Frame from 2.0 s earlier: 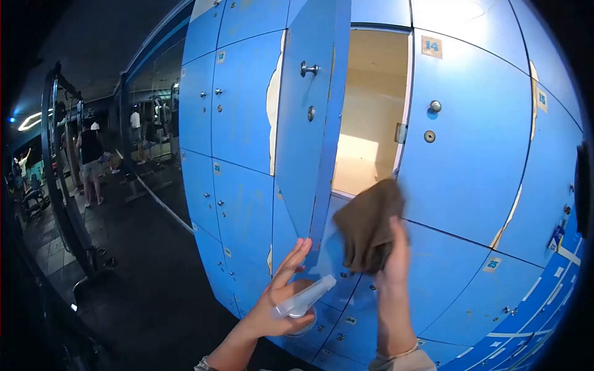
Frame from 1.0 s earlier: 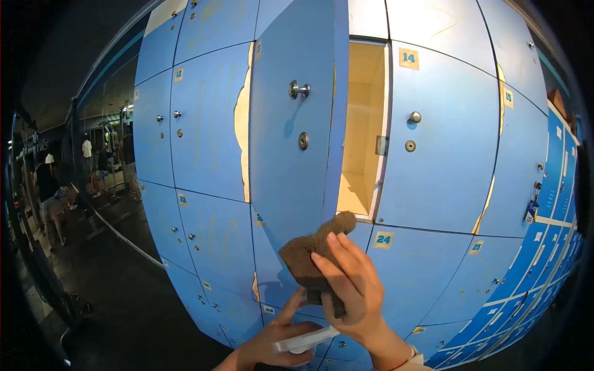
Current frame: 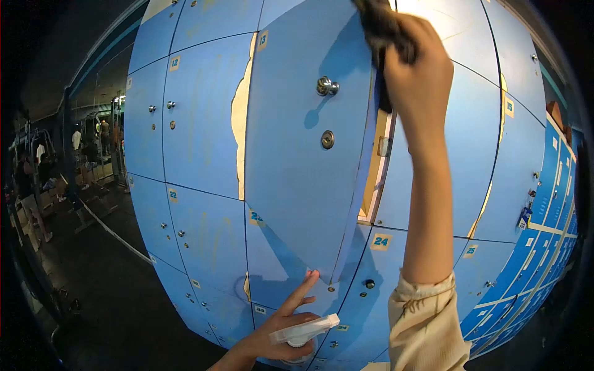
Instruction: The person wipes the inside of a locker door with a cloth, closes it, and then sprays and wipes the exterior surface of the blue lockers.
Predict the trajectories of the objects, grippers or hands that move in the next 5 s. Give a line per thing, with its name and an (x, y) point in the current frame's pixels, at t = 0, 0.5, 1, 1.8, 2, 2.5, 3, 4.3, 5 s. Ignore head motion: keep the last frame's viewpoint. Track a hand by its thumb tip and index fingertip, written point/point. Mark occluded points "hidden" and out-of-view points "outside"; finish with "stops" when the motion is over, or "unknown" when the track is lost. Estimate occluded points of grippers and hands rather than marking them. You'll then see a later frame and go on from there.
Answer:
brown cleaning cloth: (385, 35) (339, 248) (404, 28) (369, 249) (386, 204) (406, 61) (375, 242) (369, 253) (407, 56)
clear spray bottle: (301, 338) (305, 339) (308, 332) (322, 301) (328, 297) (324, 296) (328, 294) stops
blue locker door number 13: (308, 130) (308, 127) (323, 126) stops
left hand: (318, 342)/(328, 328) (319, 341)/(328, 326) (324, 336)/(335, 321) (336, 297)/(334, 244) (338, 292)/(333, 240) (333, 292)/(340, 249) (336, 287)/(339, 251) (337, 284)/(340, 260) (335, 287)/(343, 264)
right hand: (394, 48)/(384, 10) (353, 266)/(347, 248) (405, 25)/(407, 10) (368, 256)/(375, 239) (383, 210)/(390, 197) (402, 60)/(405, 55) (371, 244)/(379, 233) (367, 258)/(375, 250) (403, 51)/(404, 54)

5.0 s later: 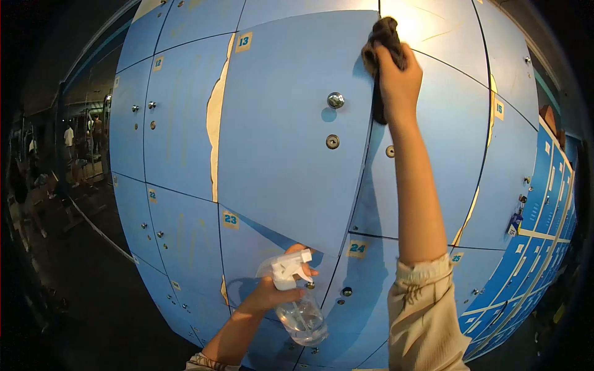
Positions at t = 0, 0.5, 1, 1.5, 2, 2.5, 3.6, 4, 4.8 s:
brown cleaning cloth: (382, 52) (345, 257) (295, 336) (255, 341) (273, 336) (277, 205) (247, 197) (265, 47) (279, 118)
clear spray bottle: (296, 299) (294, 310) (244, 328) (220, 343) (181, 282) (182, 295) (163, 265) (174, 259) (189, 257)
left hand: (303, 295)/(311, 271) (307, 308)/(314, 267) (257, 327)/(254, 299) (234, 348)/(232, 323) (192, 284)/(189, 259) (193, 296)/(193, 278) (170, 269)/(172, 258) (180, 262)/(182, 248) (193, 263)/(201, 251)
right hand: (378, 46)/(380, 50) (341, 258)/(351, 247) (313, 334)/(301, 329) (255, 347)/(247, 336) (305, 335)/(289, 319) (248, 243)/(262, 202) (228, 212)/(230, 187) (237, 44)/(249, 22) (263, 127)/(267, 98)

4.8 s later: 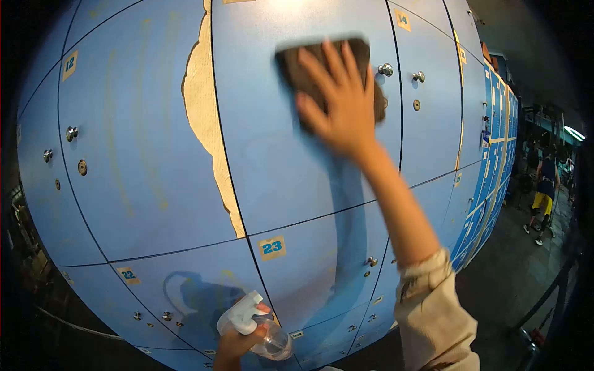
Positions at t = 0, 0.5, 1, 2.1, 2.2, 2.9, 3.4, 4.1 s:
brown cleaning cloth: (330, 83) (340, 40) (375, 200) (348, 157) (332, 56) (313, 212) (281, 4) (266, 191)
clear spray bottle: (256, 327) (255, 329) (258, 332) (264, 330) (263, 328) (259, 337) (248, 343) (243, 353)
left hand: (268, 330)/(264, 310) (264, 329)/(260, 312) (268, 334)/(262, 314) (276, 333)/(274, 315) (274, 331)/(270, 314) (272, 338)/(269, 321) (263, 343)/(256, 324) (258, 351)/(252, 331)
right hand: (298, 102)/(302, 58) (305, 48)/(319, 12) (349, 216)/(361, 184) (320, 182)/(322, 141) (301, 69)/(307, 30) (288, 246)/(280, 213) (241, 2)/outside (241, 214)/(238, 175)

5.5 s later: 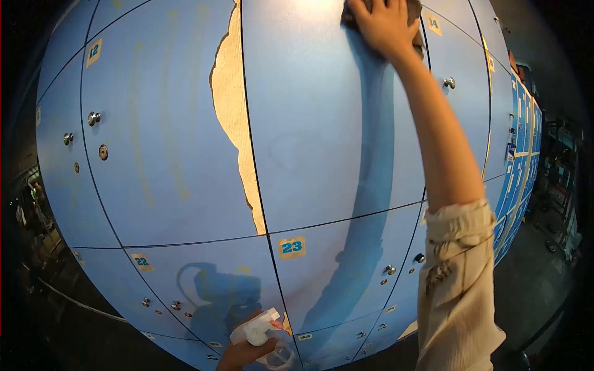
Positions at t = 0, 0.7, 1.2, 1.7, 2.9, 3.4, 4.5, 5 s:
brown cleaning cloth: (382, 17) (388, 233) (417, 107) (374, 227) (305, 57) (297, 123) (380, 162) (375, 68)
clear spray bottle: (263, 339) (267, 343) (267, 342) (270, 341) (255, 339) (250, 342) (250, 344) (261, 336)
left hand: (277, 341)/(273, 324) (280, 346)/(281, 326) (280, 345)/(278, 326) (285, 342)/(287, 326) (270, 340)/(268, 317) (262, 344)/(258, 322) (264, 347)/(264, 328) (268, 340)/(263, 315)
right hand: (353, 0)/outside (357, 248)/(370, 219) (389, 110)/(401, 78) (344, 247)/(352, 216) (270, 69)/(274, 27) (266, 141)/(267, 96) (353, 177)/(364, 135) (346, 74)/(353, 36)

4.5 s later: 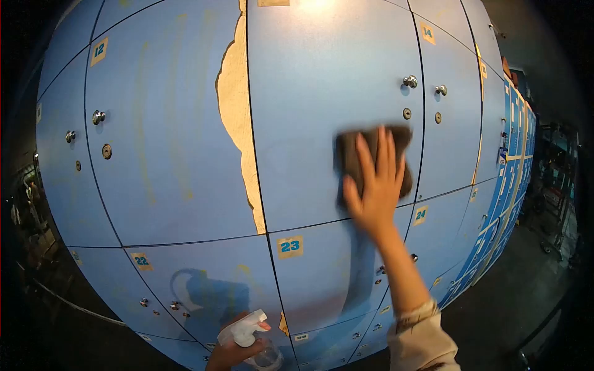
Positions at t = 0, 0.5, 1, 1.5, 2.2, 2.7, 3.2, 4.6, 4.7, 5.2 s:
brown cleaning cloth: (374, 165) (371, 78) (328, 121) (271, 23) (324, 321) outside (351, 323) (167, 250) (147, 204) (107, 76)
clear spray bottle: (250, 341) (260, 334) (263, 337) (239, 336) (147, 281) (137, 266) (136, 270) (175, 316) (180, 318) (179, 318)
left hand: (263, 345)/(263, 326) (267, 338)/(261, 314) (278, 338)/(272, 315) (251, 335)/(246, 315) (162, 287)/(154, 259) (150, 274)/(141, 247) (147, 278)/(142, 253) (180, 326)/(182, 312) (183, 329)/(185, 314) (182, 326)/(187, 316)
right hand: (348, 179)/(359, 140) (343, 82)/(351, 47) (304, 146)/(296, 103) (247, 38)/(240, 4) (341, 322)/(334, 304) outside/(388, 362) outside/(381, 313) (156, 277)/(151, 255) (141, 234)/(138, 206) (104, 84)/(99, 58)

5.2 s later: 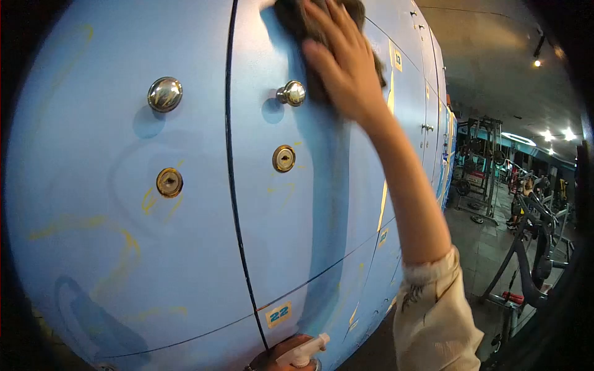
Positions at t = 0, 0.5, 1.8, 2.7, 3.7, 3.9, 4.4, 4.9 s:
brown cleaning cloth: (329, 46) (311, 259) (349, 241) (364, 262) (374, 173) (351, 264) (359, 40) (326, 206)
right hand: (300, 48)/(303, 3) (296, 301)/(279, 276) (331, 268)/(332, 236) (347, 281)/(357, 254) (356, 188)/(365, 146) (327, 294)/(331, 266) (343, 34)/(343, 3) (304, 246)/(293, 210)

